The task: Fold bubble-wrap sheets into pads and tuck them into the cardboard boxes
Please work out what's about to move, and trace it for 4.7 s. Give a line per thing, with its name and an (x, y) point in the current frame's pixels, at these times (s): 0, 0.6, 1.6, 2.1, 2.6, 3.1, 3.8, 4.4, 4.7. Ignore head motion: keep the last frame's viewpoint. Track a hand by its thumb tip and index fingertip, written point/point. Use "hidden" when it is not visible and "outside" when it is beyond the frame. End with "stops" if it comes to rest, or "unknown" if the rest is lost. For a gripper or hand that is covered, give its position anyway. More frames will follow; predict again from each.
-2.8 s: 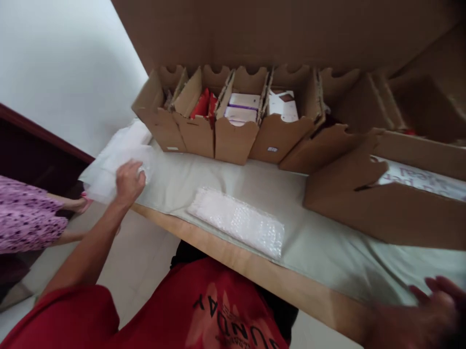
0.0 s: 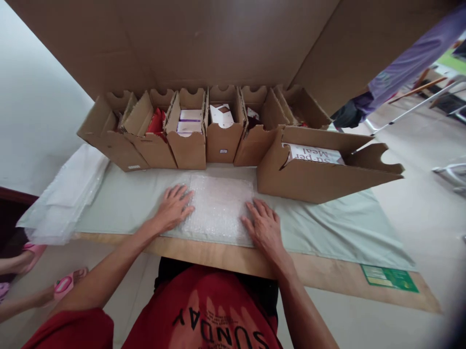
left hand: (191, 206)/(192, 193) (198, 212)/(202, 198) (186, 198)/(181, 186) (181, 198)/(179, 186) (180, 199)/(182, 190) (181, 200)/(186, 199) (179, 200)/(184, 195) (200, 210)/(204, 197) (201, 213)/(206, 201)
right hand: (245, 215)/(247, 204) (238, 215)/(238, 202) (251, 208)/(253, 199) (248, 205)/(247, 212) (247, 206)/(248, 212) (252, 215)/(252, 206) (246, 218)/(245, 214) (228, 210)/(228, 199) (249, 217)/(244, 209)

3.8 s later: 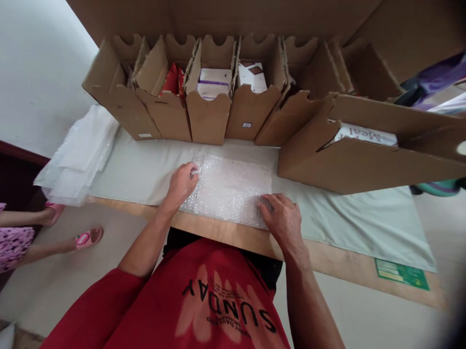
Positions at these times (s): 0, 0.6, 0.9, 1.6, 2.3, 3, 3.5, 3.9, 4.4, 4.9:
left hand: (193, 175)/(197, 171) (214, 188)/(219, 175) (215, 191)/(222, 179) (226, 220)/(227, 203) (221, 199)/(227, 201) (205, 193)/(201, 197) (204, 189)/(201, 188) (202, 189)/(203, 186) (204, 188)/(201, 177) (205, 186)/(203, 189)
right hand: (262, 201)/(261, 197) (243, 191)/(245, 179) (267, 200)/(261, 191) (268, 218)/(262, 219) (263, 215)/(262, 204) (273, 203)/(276, 210) (270, 196)/(273, 188) (269, 197)/(274, 187) (271, 197)/(268, 199) (270, 194)/(268, 197)

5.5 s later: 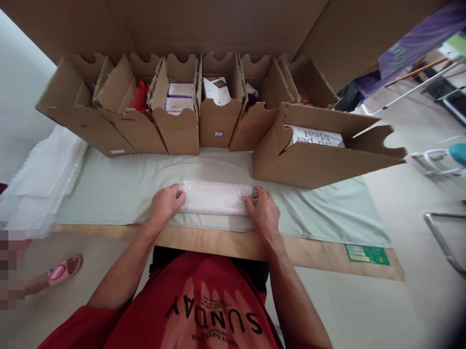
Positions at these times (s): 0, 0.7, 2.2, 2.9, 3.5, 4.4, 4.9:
large bubble-wrap sheet: (215, 198) (213, 199) (216, 189) stops
left hand: (181, 194)/(180, 198) (179, 194)/(176, 196) (214, 228)/(224, 217) (205, 221)/(212, 213) (210, 216)/(213, 213) (206, 203)/(208, 193) (206, 203)/(210, 189)
right hand: (247, 196)/(252, 188) (245, 197)/(247, 199) (230, 225)/(236, 213) (225, 214)/(222, 213) (226, 214)/(224, 215) (224, 203)/(231, 207) (232, 214)/(227, 204)

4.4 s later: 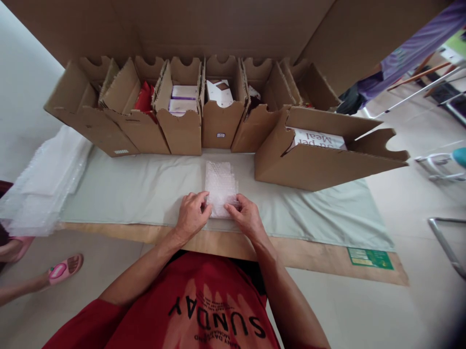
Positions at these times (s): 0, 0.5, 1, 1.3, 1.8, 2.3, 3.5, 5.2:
large bubble-wrap sheet: (220, 191) (221, 191) (219, 186) (220, 190) (224, 196) (224, 191) (246, 229) hidden
left hand: (207, 204)/(210, 194) (208, 204)/(212, 190) (208, 202)/(219, 194) (213, 209)/(217, 200) (215, 201)/(215, 200) (214, 193)/(210, 185) (241, 234)/(245, 224) (238, 214)/(241, 214)
right hand: (226, 204)/(233, 208) (233, 215)/(229, 205) (227, 215)/(213, 205) (234, 212)/(218, 205) (232, 205)/(226, 199) (227, 205)/(223, 195) (249, 234)/(243, 219) (345, 148)/(353, 143)

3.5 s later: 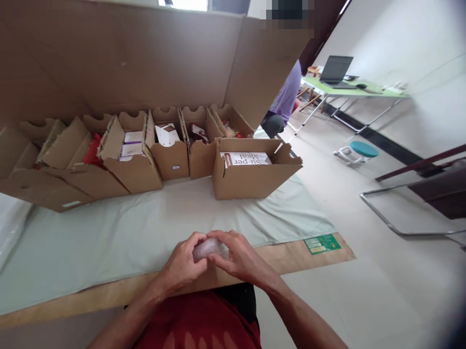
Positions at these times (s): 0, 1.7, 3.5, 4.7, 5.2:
cardboard box with white Super Meal pack: (253, 170) (253, 170) (256, 179) (252, 204) (274, 207)
left hand: (206, 257)/(209, 245) (203, 237)/(208, 236) unknown
right hand: (213, 255)/(205, 240) (268, 161)/(273, 156) (278, 190)/(275, 179) (302, 181)/(274, 168) unknown

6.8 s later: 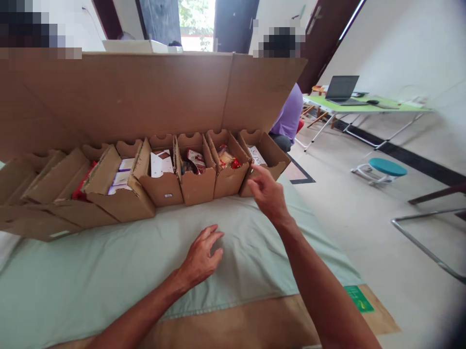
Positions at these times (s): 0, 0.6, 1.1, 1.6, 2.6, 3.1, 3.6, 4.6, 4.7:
cardboard box with red and yellow snack packet: (228, 164) (259, 241) (264, 266) (230, 231) (228, 202) stops
small bubble-wrap sheet: hidden hidden hidden hidden outside outside outside (130, 279) (129, 276)
left hand: (219, 250)/(225, 236) (194, 263)/(200, 239) (219, 262)/(219, 235) (192, 253)/(188, 230) (83, 269)/(89, 255) outside (64, 296)/(76, 290) outside outside
right hand: (251, 181)/(251, 169) (314, 297)/(300, 287) (309, 345)/(309, 296) (254, 266)/(258, 241) unknown

